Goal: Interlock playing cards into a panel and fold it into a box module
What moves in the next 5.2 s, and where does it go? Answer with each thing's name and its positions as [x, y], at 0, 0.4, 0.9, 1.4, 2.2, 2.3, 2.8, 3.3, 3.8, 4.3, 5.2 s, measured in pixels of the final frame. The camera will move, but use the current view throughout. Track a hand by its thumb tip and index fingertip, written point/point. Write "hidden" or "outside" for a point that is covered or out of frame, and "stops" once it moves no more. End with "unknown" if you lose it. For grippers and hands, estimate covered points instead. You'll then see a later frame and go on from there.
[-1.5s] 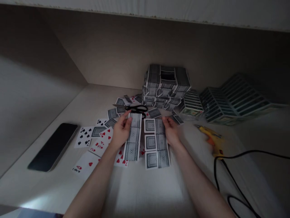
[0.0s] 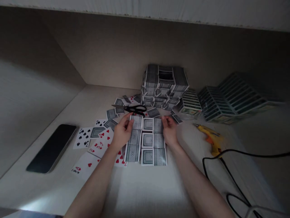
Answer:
narrow strip of folded cards: [134, 139] [133, 140] [134, 140] [134, 143] [132, 137] [130, 135] [133, 134] [129, 127] [131, 119] stops
wide card panel with three tabs: [156, 141] [156, 141] [156, 142] [157, 143] [152, 132] [151, 132] [151, 131] [148, 123] [151, 119] stops
left hand: [133, 121]/[132, 114] [134, 121]/[133, 115] [135, 122]/[133, 115] [140, 125]/[136, 118] [139, 126]/[129, 110] [137, 124]/[125, 109] [138, 124]/[129, 112] [129, 116]/[124, 112] [136, 123]/[133, 116] stops
right hand: [163, 117]/[161, 119] [162, 117]/[161, 120] [163, 117]/[161, 119] [162, 117]/[160, 119] [154, 122]/[151, 121] [149, 129]/[148, 122] [149, 128]/[151, 120] [147, 133]/[149, 121] [148, 131]/[153, 113] stops

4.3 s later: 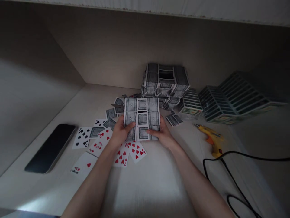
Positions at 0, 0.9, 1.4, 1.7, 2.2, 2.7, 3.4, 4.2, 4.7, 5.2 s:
narrow strip of folded cards: [130, 119] [131, 119] [131, 119] [131, 119] [131, 119] [131, 120] [131, 132] [132, 134] stops
wide card panel with three tabs: [151, 119] [151, 119] [151, 119] [151, 119] [152, 119] [151, 120] [152, 130] stops
left hand: [136, 122]/[132, 116] [136, 121]/[133, 115] [136, 122]/[133, 114] [135, 122]/[132, 115] [136, 123]/[133, 115] [133, 119]/[132, 115] [133, 119]/[124, 106] [136, 121]/[128, 108] stops
right hand: [148, 131]/[154, 113] [148, 131]/[153, 114] [147, 130]/[154, 114] [147, 130]/[154, 116] [148, 130]/[154, 116] [153, 123]/[152, 118] [152, 123]/[157, 109] [151, 125]/[156, 110] stops

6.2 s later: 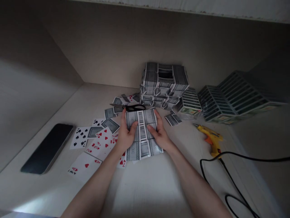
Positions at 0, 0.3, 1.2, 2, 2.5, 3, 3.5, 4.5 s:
narrow strip of folded cards: [133, 135] [133, 135] [135, 128] [137, 129] [134, 137] [136, 139] [137, 144] [138, 145]
wide card panel with three tabs: [152, 132] [152, 132] [152, 128] [152, 129] [148, 138] [151, 140] [151, 144] [152, 144]
left hand: [136, 123]/[126, 109] [137, 122]/[126, 108] [137, 123]/[135, 117] [140, 124]/[138, 119] [135, 120]/[132, 110] [139, 123]/[138, 114] [137, 121]/[138, 120] [138, 121]/[138, 122]
right hand: [150, 126]/[155, 111] [149, 125]/[154, 111] [150, 124]/[159, 109] [150, 125]/[157, 110] [150, 123]/[156, 111] [150, 125]/[153, 117] stops

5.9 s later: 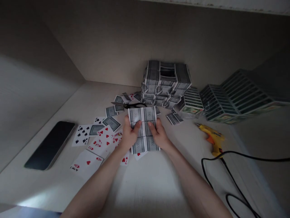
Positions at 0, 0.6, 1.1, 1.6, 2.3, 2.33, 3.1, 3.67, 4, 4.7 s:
narrow strip of folded cards: [137, 130] [136, 120] [136, 121] [140, 116] [150, 137] [151, 138] [151, 122] [140, 106] [141, 115] [140, 122]
wide card panel with three tabs: [151, 129] [150, 120] [150, 121] [154, 117] [166, 142] [166, 143] [163, 128] [136, 119] [139, 130] [141, 136]
left hand: [141, 121]/[135, 117] [139, 119]/[136, 114] [138, 121]/[136, 117] [141, 125]/[141, 117] [149, 141]/[148, 141] [149, 141]/[148, 142] [146, 138]/[148, 123] [129, 117]/[128, 117] [122, 115]/[120, 108] [131, 118]/[129, 117]
right hand: [149, 123]/[150, 122] [151, 122]/[151, 121] [150, 124]/[151, 124] [161, 117]/[154, 115] [173, 118]/[157, 110] [173, 118]/[157, 110] [188, 115]/[167, 114] [154, 122]/[153, 125] [155, 122]/[152, 117] [153, 122]/[155, 116]

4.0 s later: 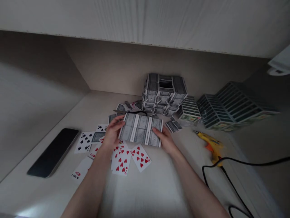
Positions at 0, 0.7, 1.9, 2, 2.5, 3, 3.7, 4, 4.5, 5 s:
narrow strip of folded cards: [142, 123] [141, 129] [142, 122] [139, 127] [126, 146] [126, 134] [127, 137] [128, 137] [127, 136] [126, 139]
wide card panel with three tabs: [140, 137] [141, 144] [151, 133] [150, 137] [140, 152] [139, 134] [141, 137] [141, 138] [141, 137] [139, 140]
eight of hearts card: [140, 158] [140, 158] [140, 158] [140, 158] [140, 158] [150, 142] [160, 123] [156, 128] [160, 122] [154, 126]
left hand: [124, 122]/[123, 116] [132, 125]/[130, 124] [134, 125]/[127, 126] [133, 128]/[135, 128] [131, 131]/[134, 131] [129, 125]/[131, 122] [132, 129]/[133, 124] stops
right hand: [155, 129]/[153, 125] [153, 129]/[155, 124] [156, 128]/[155, 125] [155, 128]/[155, 129] [146, 154]/[142, 144] unknown

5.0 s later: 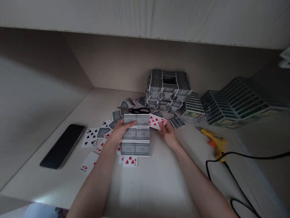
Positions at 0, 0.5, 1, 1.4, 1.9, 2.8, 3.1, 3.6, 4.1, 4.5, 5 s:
narrow strip of folded cards: [130, 134] [128, 138] [130, 140] [132, 139] [134, 140] [137, 141] [134, 136] [128, 131] stops
wide card panel with three tabs: [143, 135] [142, 139] [144, 141] [145, 140] [147, 141] [150, 143] [147, 133] [141, 125] [142, 127] [144, 130] [143, 130]
eight of hearts card: [158, 122] [157, 125] [157, 126] [157, 126] [158, 126] [161, 127] [155, 116] [143, 106] [146, 109] [152, 114] [151, 114]
seven of hearts card: [130, 161] [130, 161] [130, 161] [130, 161] [130, 161] [130, 161] [130, 161] [139, 158] [155, 134] [158, 126] [157, 126]
left hand: [137, 123]/[136, 120] [139, 125]/[136, 122] [140, 126]/[138, 123] [142, 127]/[139, 124] [144, 127]/[141, 124] [146, 128]/[144, 125] [139, 123]/[138, 120] [130, 118]/[131, 116] [133, 119]/[133, 116] stops
right hand: [159, 122]/[159, 124] [159, 124]/[160, 126] [158, 125]/[158, 126] [156, 125]/[156, 127] [156, 124]/[157, 128] [155, 127]/[154, 131] [154, 128]/[149, 129] [138, 168]/[134, 136] [153, 131]/[155, 131] [160, 123]/[162, 123] [160, 124]/[161, 124]

